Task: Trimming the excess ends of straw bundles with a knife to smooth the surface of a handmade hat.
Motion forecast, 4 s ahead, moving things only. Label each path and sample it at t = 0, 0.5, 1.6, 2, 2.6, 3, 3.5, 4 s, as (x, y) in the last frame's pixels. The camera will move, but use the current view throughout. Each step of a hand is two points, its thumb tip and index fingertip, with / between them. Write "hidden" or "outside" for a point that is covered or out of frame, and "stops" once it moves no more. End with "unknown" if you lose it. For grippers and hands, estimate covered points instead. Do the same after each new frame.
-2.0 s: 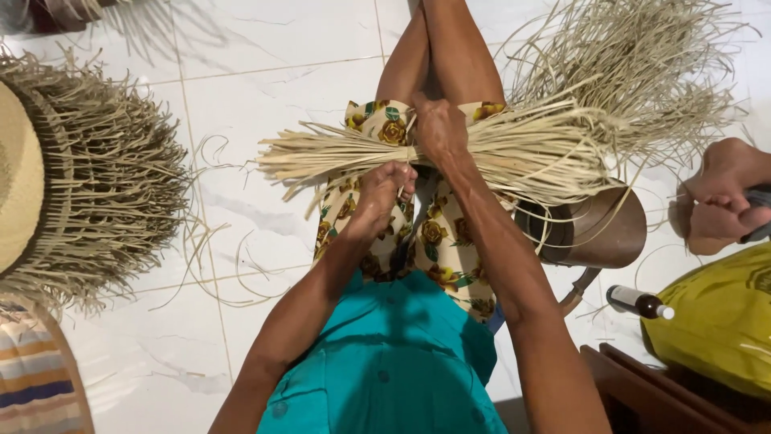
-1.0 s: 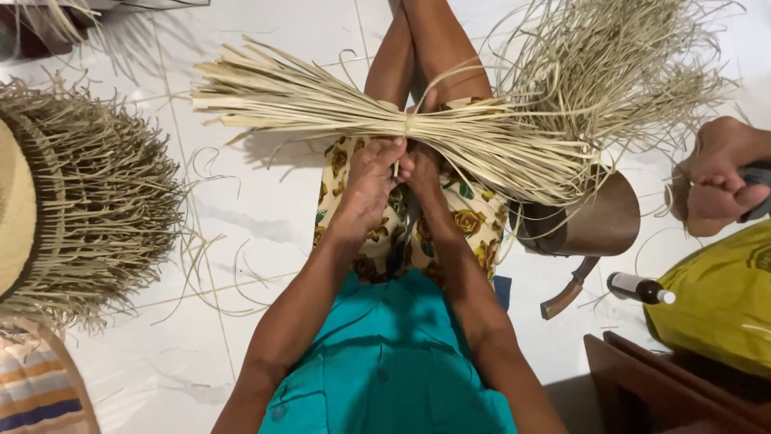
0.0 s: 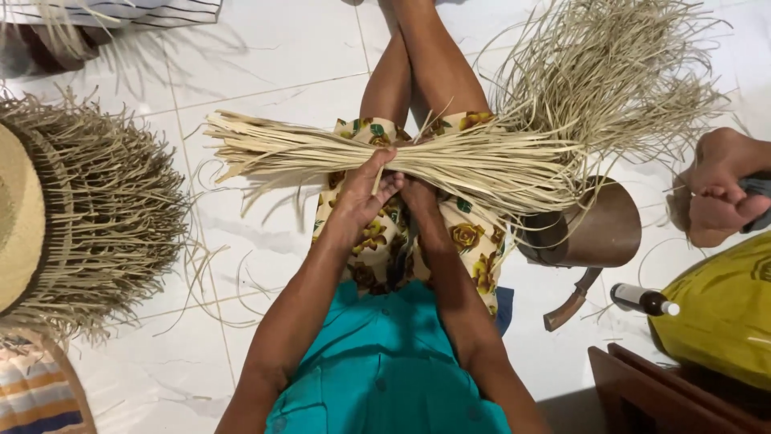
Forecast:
large tied bundle of straw: (464, 164) (469, 168) (485, 152) (484, 155) (477, 155) (478, 156) (481, 155) (491, 155)
left hand: (395, 152)/(391, 159) (383, 174)/(393, 176) (388, 171)/(398, 172) (382, 162)/(387, 171) (377, 152)/(371, 151) (382, 158)/(384, 153) (382, 158)/(391, 158) (382, 162)/(391, 159)
right hand: (401, 180)/(408, 169) (406, 187)/(406, 174) (375, 141)/(377, 162) (396, 169)/(379, 153) (389, 154)/(391, 152) (392, 156)/(398, 154) (392, 168)/(395, 154) (407, 146)/(405, 144)

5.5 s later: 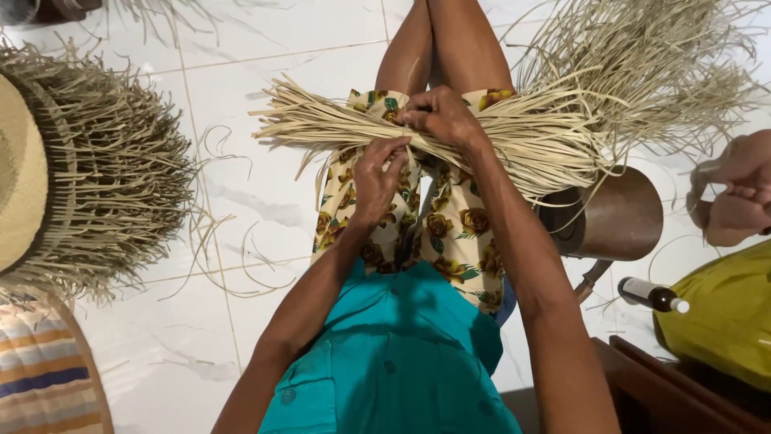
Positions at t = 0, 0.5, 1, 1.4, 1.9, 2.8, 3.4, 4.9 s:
left hand: (402, 156)/(408, 139) (401, 139)/(401, 145) (402, 134)/(403, 133) (399, 132)/(394, 134) (393, 125)/(385, 119) (394, 119)/(389, 115) (391, 124)/(387, 117) (387, 147)/(393, 137)
right hand: (405, 119)/(407, 127) (405, 121)/(408, 120) (401, 134)/(399, 132) (396, 135)/(407, 135) (397, 133)/(407, 134) (398, 137)/(404, 134) (399, 131)/(404, 130) (407, 143)/(406, 101)

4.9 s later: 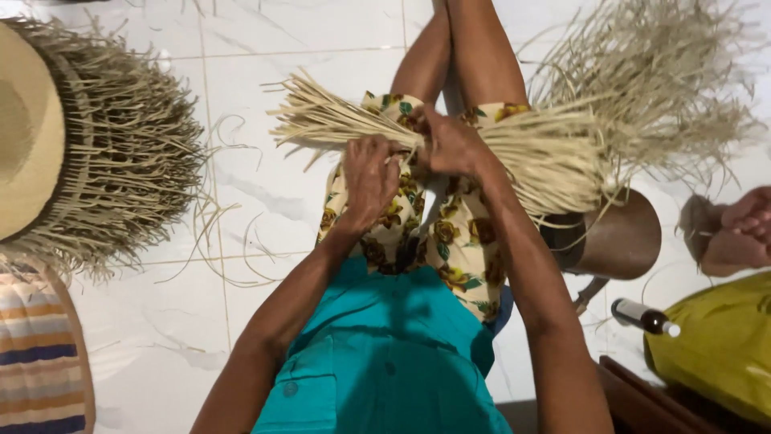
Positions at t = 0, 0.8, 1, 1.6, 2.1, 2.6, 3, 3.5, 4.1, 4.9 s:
large tied bundle of straw: (506, 153) (481, 117) (483, 111) (495, 94) (462, 88) (468, 75) (456, 98) (478, 93) (483, 79) (472, 135)
left hand: (399, 151)/(405, 143) (354, 187)/(357, 165) (343, 200)/(347, 182) (350, 165)/(342, 172) (348, 183)/(347, 185) (375, 211)/(368, 195) (317, 225)/(319, 218) (355, 177)/(343, 180) (375, 155)/(368, 159) (371, 149)/(374, 132)
right hand: (418, 149)/(419, 108) (511, 107)/(511, 97) (529, 92)/(530, 76) (630, 27)/(628, 1) (648, 145)/(697, 10) (450, 102)/(426, 97) (569, 48)/(560, 43) (625, 84)/(623, 120) (407, 104)/(410, 112) (470, 102)/(463, 115)

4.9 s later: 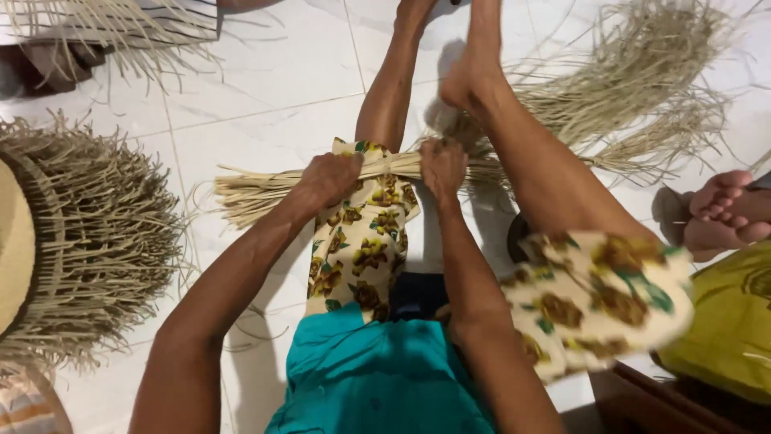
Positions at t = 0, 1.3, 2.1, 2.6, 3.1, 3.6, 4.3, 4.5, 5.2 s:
large tied bundle of straw: (446, 163) (404, 167) (387, 205) (373, 207) (366, 226) (366, 226) (366, 226) (357, 211) (360, 209)
knife with wooden handle: (589, 308) (589, 308) (589, 308) (589, 308) (586, 306) (623, 311) (612, 328) (474, 246) (342, 251)
left hand: (350, 189)/(351, 172) (352, 175)/(356, 163) (330, 222)/(323, 223) (312, 199)/(314, 197) (320, 346)/(322, 314) (290, 279)/(280, 257) (250, 195)/(252, 183) (365, 245)/(346, 181) (301, 238)/(297, 208)
right hand: (438, 134)/(434, 146) (390, 225)/(381, 188) (550, 244)/(543, 225) (729, 283)/(721, 280) (608, 298)/(606, 307) (623, 302)/(627, 301) (658, 264)/(665, 220) (482, 255)/(499, 211) (360, 277)/(363, 238)

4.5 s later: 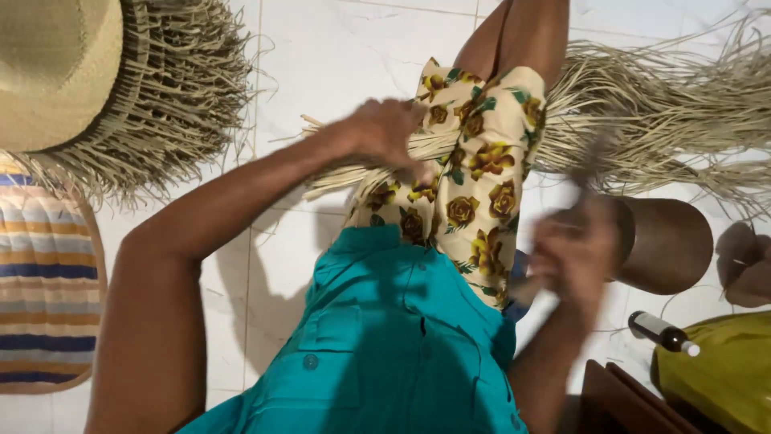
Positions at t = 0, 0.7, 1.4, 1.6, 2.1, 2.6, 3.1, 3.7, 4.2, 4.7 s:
large tied bundle of straw: (441, 145) (432, 149) (416, 145) (414, 143) (406, 138) (404, 141) (397, 140) (418, 146) stops
knife with wooden handle: (575, 211) (426, 178) (431, 177) (430, 179) (429, 172) (424, 173) (422, 175) (400, 176) (393, 182) (391, 181)
left hand: (427, 186)/(423, 116) (357, 161)/(361, 129) (377, 139)/(367, 133) (378, 126)/(372, 131) (348, 162)/(336, 165) (344, 155)/(343, 155) (373, 104)/(372, 73) (341, 162)/(336, 144) (347, 117)/(334, 130) (340, 143)/(323, 132)
right hand: (544, 232)/(578, 194) (418, 213)/(430, 177) (423, 195)/(415, 186) (416, 197)/(411, 189) (423, 190)/(415, 178) (418, 191)/(411, 183) (410, 198)/(409, 184) (390, 200)/(383, 197) (389, 197)/(375, 206) (379, 208)/(380, 182)

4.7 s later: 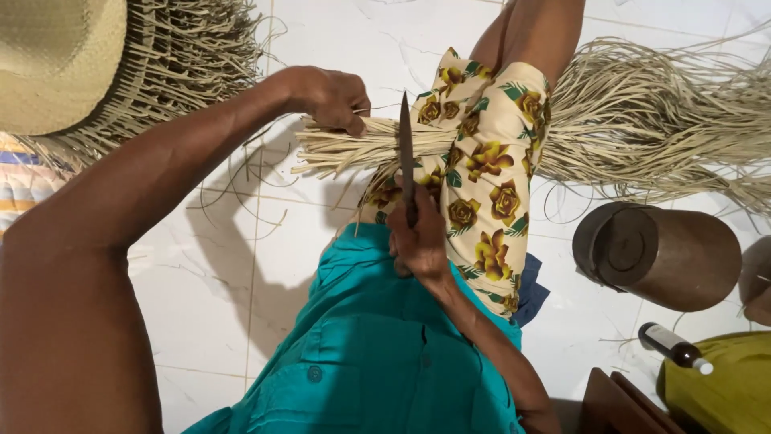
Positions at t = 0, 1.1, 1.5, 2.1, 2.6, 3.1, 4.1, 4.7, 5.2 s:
knife with wooden handle: (407, 178) (391, 172) (389, 169) (379, 153) (371, 144) (370, 145) (373, 160) (377, 155) (366, 122)
left hand: (356, 135)/(338, 124) (374, 133)/(358, 149) (374, 134)/(357, 147) (357, 130)/(348, 115) (347, 121)/(333, 133) (353, 128)/(343, 133) (344, 124)/(340, 122) (358, 110)/(348, 110) (356, 125)/(357, 114)
right hand: (395, 209)/(396, 181) (387, 196)/(379, 179) (371, 196)/(375, 169) (359, 173)/(360, 172) (363, 156)/(358, 160) (360, 157)/(357, 157) (368, 173)/(355, 182) (371, 165)/(362, 167) (379, 142)/(349, 128)

